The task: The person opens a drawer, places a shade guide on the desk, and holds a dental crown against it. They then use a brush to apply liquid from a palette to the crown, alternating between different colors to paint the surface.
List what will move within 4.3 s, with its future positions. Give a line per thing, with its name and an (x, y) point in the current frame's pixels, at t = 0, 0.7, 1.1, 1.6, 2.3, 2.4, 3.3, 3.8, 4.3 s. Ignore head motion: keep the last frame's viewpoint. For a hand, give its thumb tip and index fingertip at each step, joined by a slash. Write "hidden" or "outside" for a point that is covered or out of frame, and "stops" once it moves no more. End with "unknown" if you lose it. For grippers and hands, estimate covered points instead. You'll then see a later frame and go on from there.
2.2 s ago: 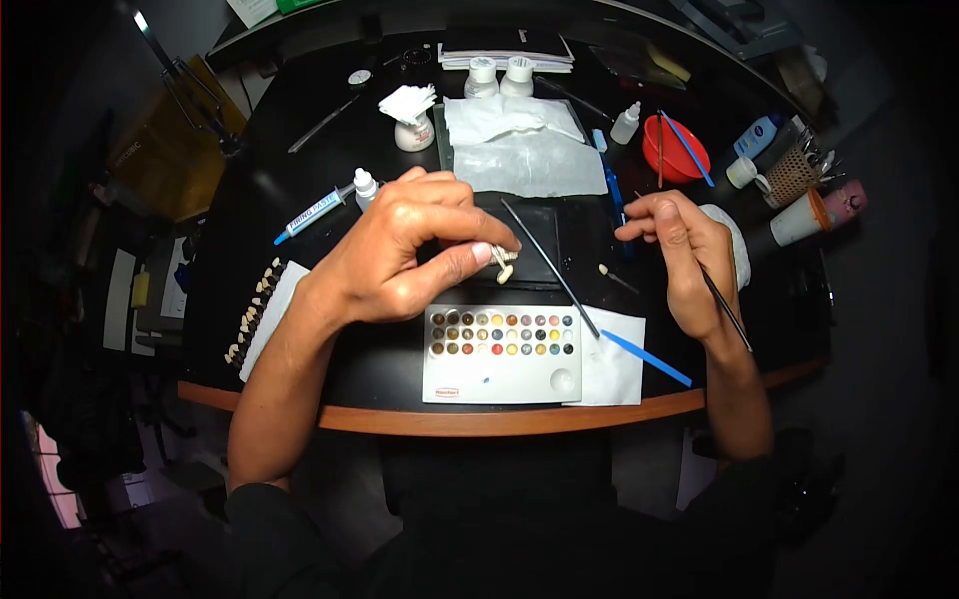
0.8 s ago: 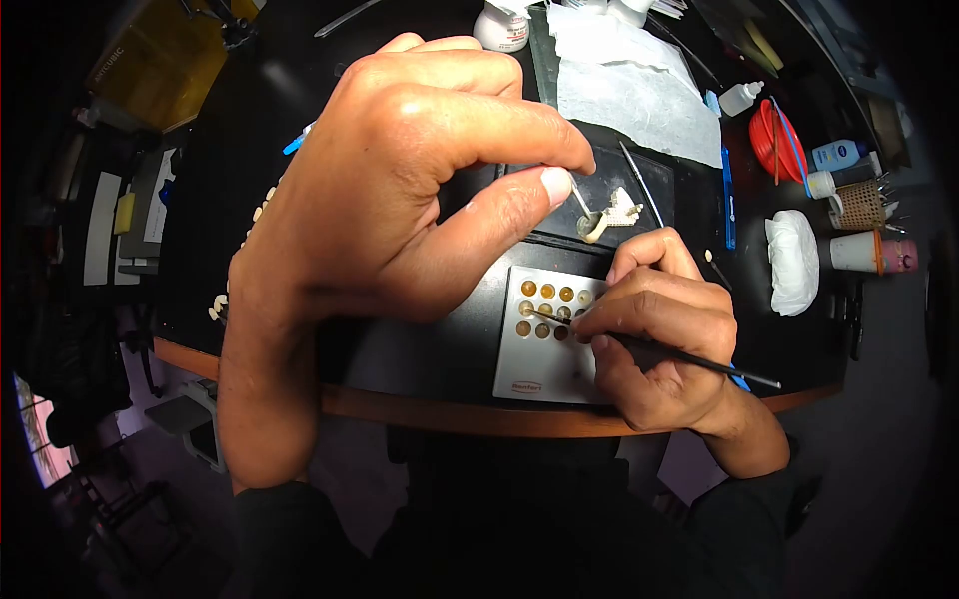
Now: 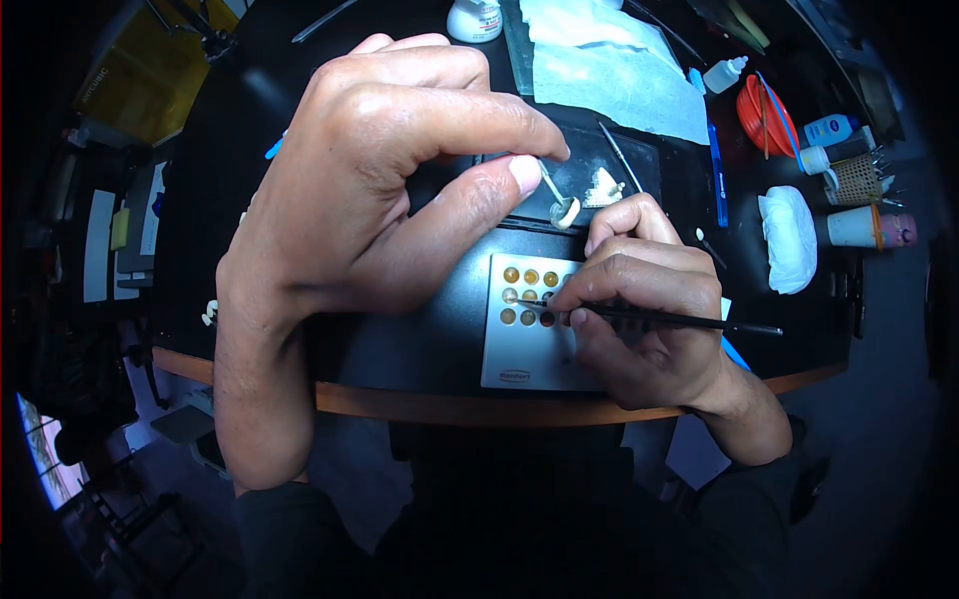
thin black paintbrush: (649, 316) (714, 314) (762, 388) (751, 402) stops
ivory dental crown: (566, 213) (569, 213) (602, 270) (617, 302) stops
metal tweezers: (541, 171) (544, 174) (586, 232) (604, 262) stops
left hand: (490, 178)/(536, 144) (526, 190)/(551, 149) (579, 256)/(605, 209) (585, 273)/(635, 248) (583, 271)/(630, 247) (583, 271)/(626, 248) (586, 275)/(633, 251) stops
right hand: (583, 318)/(567, 308) (630, 315)/(640, 303) (701, 369)/(739, 359) (681, 356)/(723, 365) stops

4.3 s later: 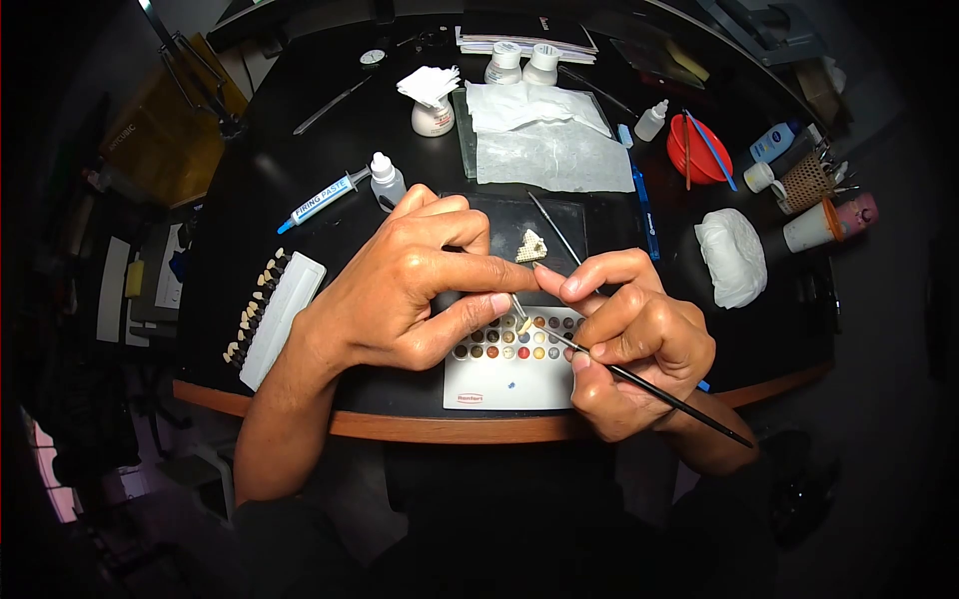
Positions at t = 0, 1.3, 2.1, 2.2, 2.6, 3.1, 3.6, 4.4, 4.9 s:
thin black paintbrush: (644, 383) (640, 386) (640, 389) (643, 388) (637, 391) (631, 397) stops
right hand: (575, 357)/(605, 357) (573, 360)/(603, 361) (572, 360)/(602, 361) (573, 359)/(604, 359) (571, 362)/(601, 363) (566, 366)/(600, 373) stops

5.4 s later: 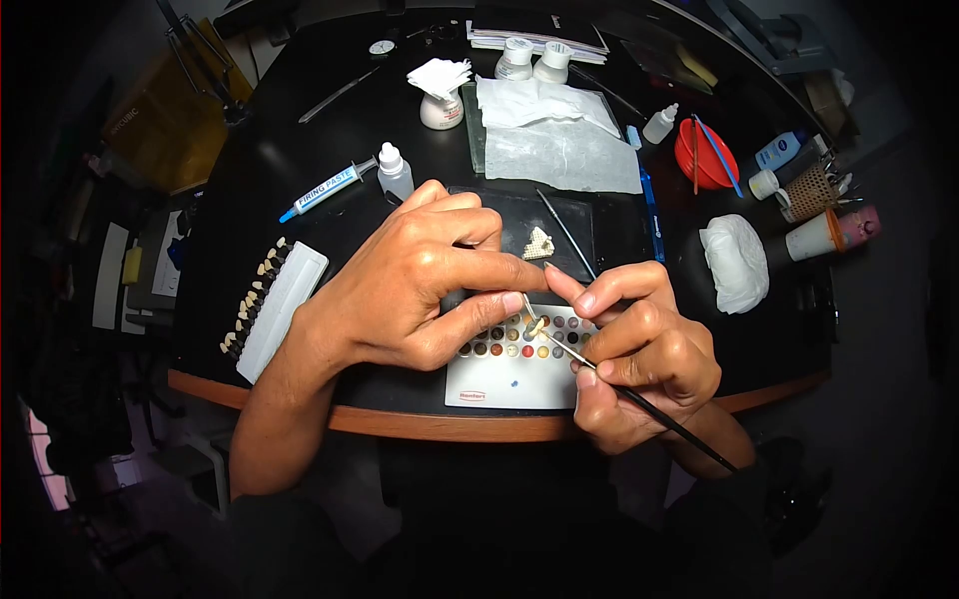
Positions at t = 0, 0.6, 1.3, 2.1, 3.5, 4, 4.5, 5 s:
thin black paintbrush: (640, 400) (646, 407) (647, 400) (653, 385) stops
left hand: (511, 304)/(527, 292) (513, 311)/(539, 291) (508, 318)/(541, 286) (507, 313)/(549, 294) (521, 316)/(552, 294) (522, 313)/(554, 294) (515, 304)/(534, 284) (517, 304)/(536, 285)
right hand: (576, 368)/(609, 376) (583, 377)/(617, 382) (589, 367)/(615, 374) (593, 359)/(619, 363) (591, 367)/(629, 366) (588, 364)/(622, 368) (598, 362)/(622, 361) (593, 358)/(616, 361)

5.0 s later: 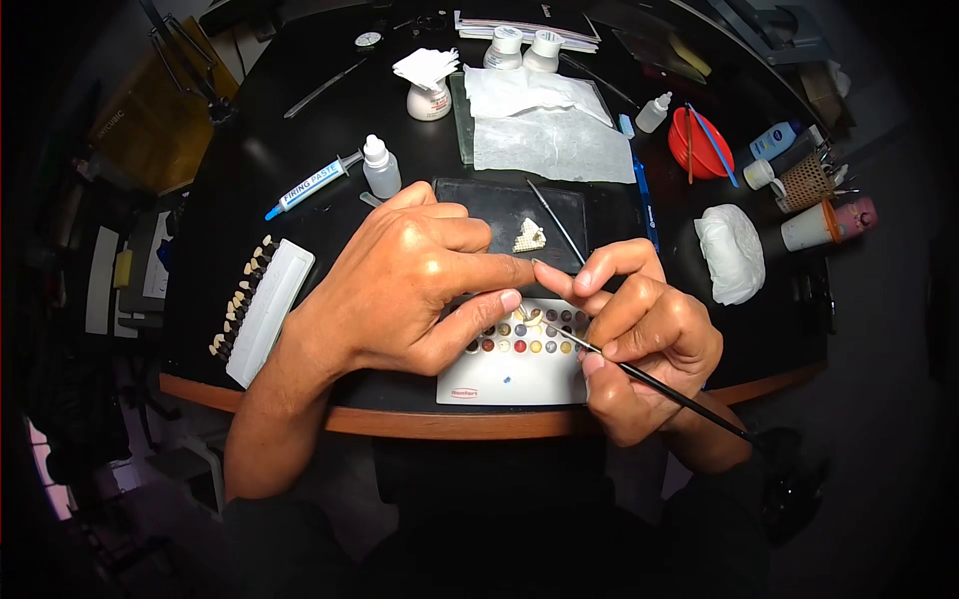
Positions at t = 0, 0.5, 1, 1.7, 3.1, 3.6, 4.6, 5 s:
thin black paintbrush: (653, 383) (667, 409) (677, 383) (673, 372) (665, 383) (668, 382) (671, 377) (605, 378)
ivory dental crown: (533, 317) (551, 316) (552, 327) (551, 330) (548, 330) (548, 331) (547, 315) (553, 280)
metal tweezers: (518, 304) (536, 286) (536, 299) (533, 307) (528, 304) (529, 305) (535, 290) (534, 259)
left hand: (508, 299)/(527, 278) (535, 302)/(562, 274) (531, 316)/(560, 276) (518, 320)/(556, 291) (515, 320)/(560, 294) (520, 320)/(559, 293) (527, 303)/(556, 278) (523, 267)/(545, 246)
right hand: (587, 354)/(611, 358) (609, 378)/(637, 383) (628, 365)/(652, 368) (623, 354)/(643, 361) (609, 360)/(636, 369) (611, 361)/(636, 367) (613, 353)/(640, 359) (548, 367)/(554, 366)

